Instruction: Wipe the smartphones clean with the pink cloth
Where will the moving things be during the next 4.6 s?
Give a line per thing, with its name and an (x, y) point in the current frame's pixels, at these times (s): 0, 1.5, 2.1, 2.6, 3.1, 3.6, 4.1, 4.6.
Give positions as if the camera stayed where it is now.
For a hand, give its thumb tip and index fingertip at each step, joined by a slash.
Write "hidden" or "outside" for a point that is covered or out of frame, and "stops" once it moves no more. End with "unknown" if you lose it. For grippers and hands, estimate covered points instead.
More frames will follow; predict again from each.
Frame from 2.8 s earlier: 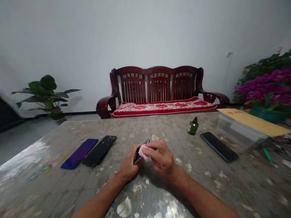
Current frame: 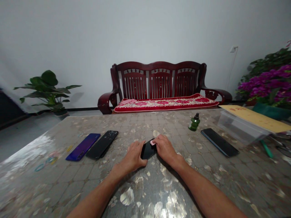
teal-backed smartphone: (149, 150) (144, 142) (144, 144) (148, 142) (149, 144) (151, 147) stops
small pink cloth: (153, 143) (155, 133) (146, 139) (161, 129) (158, 135) stops
left hand: (143, 160)/(146, 142) (136, 150)/(139, 147) (138, 151)/(140, 151) (139, 151)/(142, 146) (142, 154)/(147, 148) (144, 157)/(149, 153) (142, 160)/(150, 156) (147, 162)/(152, 159)
right hand: (156, 143)/(151, 145) (160, 134)/(154, 133) (150, 140)/(145, 142) (161, 129)/(159, 128) (159, 135)/(156, 135) stops

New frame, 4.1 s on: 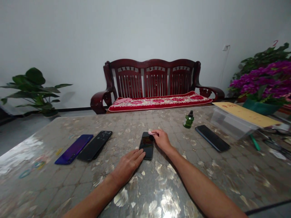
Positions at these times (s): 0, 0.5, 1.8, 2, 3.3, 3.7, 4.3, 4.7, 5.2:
teal-backed smartphone: (146, 146) (147, 146) (147, 147) (146, 146) (138, 149) (140, 147) (141, 147) (140, 148) (142, 147)
small pink cloth: (151, 133) (151, 133) (145, 142) (145, 144) (154, 135) (148, 139) (148, 140) (141, 147) (140, 147)
left hand: (137, 159)/(145, 155) (142, 162)/(147, 158) (143, 163)/(146, 161) (144, 162)/(145, 163) (130, 155)/(134, 141) (136, 154)/(134, 143) (138, 154)/(137, 144) (136, 157)/(138, 145) (137, 157)/(139, 147)
right hand: (154, 134)/(150, 133) (153, 135)/(148, 134) (150, 141)/(144, 145) (151, 142)/(144, 145) (154, 135)/(152, 134) (149, 139)/(146, 139) (153, 141)/(148, 142) (146, 147)/(142, 149) (146, 147)/(141, 149)

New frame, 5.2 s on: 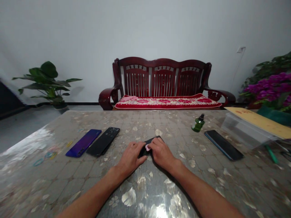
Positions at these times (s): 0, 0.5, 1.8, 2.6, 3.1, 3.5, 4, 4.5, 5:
teal-backed smartphone: (150, 147) (152, 146) (151, 142) (150, 140) (153, 143) (153, 147) stops
small pink cloth: (148, 147) (147, 150) (158, 133) (162, 130) (168, 130) (161, 139) (158, 141) (160, 139) (156, 142)
left hand: (144, 157)/(147, 147) (143, 157)/(146, 147) (144, 148)/(144, 145) (142, 145)/(143, 143) (143, 149)/(145, 145) (146, 156)/(150, 146) (147, 158)/(151, 146) (146, 157)/(149, 144) (147, 157)/(147, 141)
right hand: (154, 147)/(149, 149) (152, 149)/(148, 152) (164, 135)/(157, 133) (166, 132)/(161, 129) (168, 129)/(166, 129) (165, 139)/(159, 141) (162, 141)/(157, 143) (163, 139)/(159, 141) (159, 142)/(154, 143)

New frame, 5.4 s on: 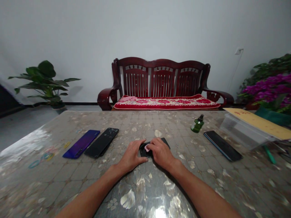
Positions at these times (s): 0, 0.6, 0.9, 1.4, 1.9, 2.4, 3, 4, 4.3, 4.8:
teal-backed smartphone: (153, 148) (151, 148) (152, 148) (152, 148) (152, 148) (151, 148) (145, 150) (151, 149) stops
small pink cloth: (147, 148) (151, 147) (150, 149) (152, 149) (153, 149) (158, 140) (151, 150) (156, 141) (154, 148) (155, 141)
left hand: (147, 159)/(146, 141) (147, 159)/(146, 141) (147, 159)/(146, 141) (146, 158)/(146, 141) (145, 158)/(146, 141) (144, 157)/(147, 143) (137, 144)/(139, 141) (147, 160)/(149, 149) (147, 161)/(149, 151) (155, 168)/(149, 153)
right hand: (153, 147)/(148, 149) (155, 148)/(151, 150) (156, 150)/(151, 151) (157, 150)/(152, 151) (159, 151)/(154, 151) (162, 142)/(157, 143) (156, 150)/(151, 151) (160, 141)/(154, 143) (158, 145)/(152, 149) (159, 140)/(153, 143)

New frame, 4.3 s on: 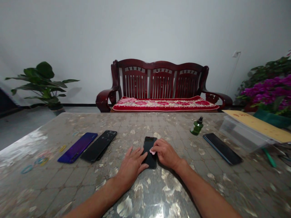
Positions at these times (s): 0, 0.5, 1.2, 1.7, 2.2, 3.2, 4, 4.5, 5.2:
teal-backed smartphone: (150, 153) (150, 153) (147, 144) (149, 146) (149, 147) (155, 154) stops
small pink cloth: (153, 151) (154, 144) (155, 144) (154, 140) (160, 135) (157, 137) (154, 144) (153, 148) (156, 139)
left hand: (146, 165)/(148, 155) (154, 172)/(148, 157) (143, 158)/(145, 150) (139, 158)/(142, 152) (139, 150)/(142, 145) (148, 170)/(152, 160) (155, 172)/(156, 163) stops
right hand: (157, 149)/(151, 152) (158, 143)/(152, 146) (161, 144)/(153, 143) (159, 141)/(152, 140) (159, 134)/(157, 133) (156, 137)/(154, 137) (157, 144)/(152, 146) (156, 146)/(152, 150) (159, 139)/(154, 142)

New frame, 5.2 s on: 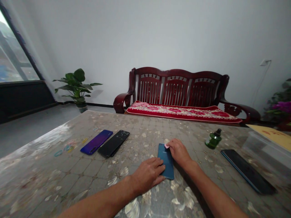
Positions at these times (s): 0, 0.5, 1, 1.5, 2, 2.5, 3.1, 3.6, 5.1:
small pink cloth: (167, 146) (166, 143) (165, 147) (166, 151) (166, 154) (165, 153) (165, 156) stops
left hand: (165, 179)/(166, 172) (164, 180)/(166, 169) (165, 179)/(166, 170) (166, 177)/(166, 169) (165, 177)/(166, 169) (166, 175)/(166, 167) (166, 176)/(164, 170) (165, 174)/(165, 171) (165, 172)/(165, 172)
right hand: (170, 146)/(165, 148) (168, 143)/(163, 145) (169, 148)/(163, 150) (172, 152)/(165, 154) (172, 155)/(165, 156) (170, 154)/(164, 156) (169, 157)/(163, 159) (168, 156)/(163, 158) (171, 155)/(163, 156)

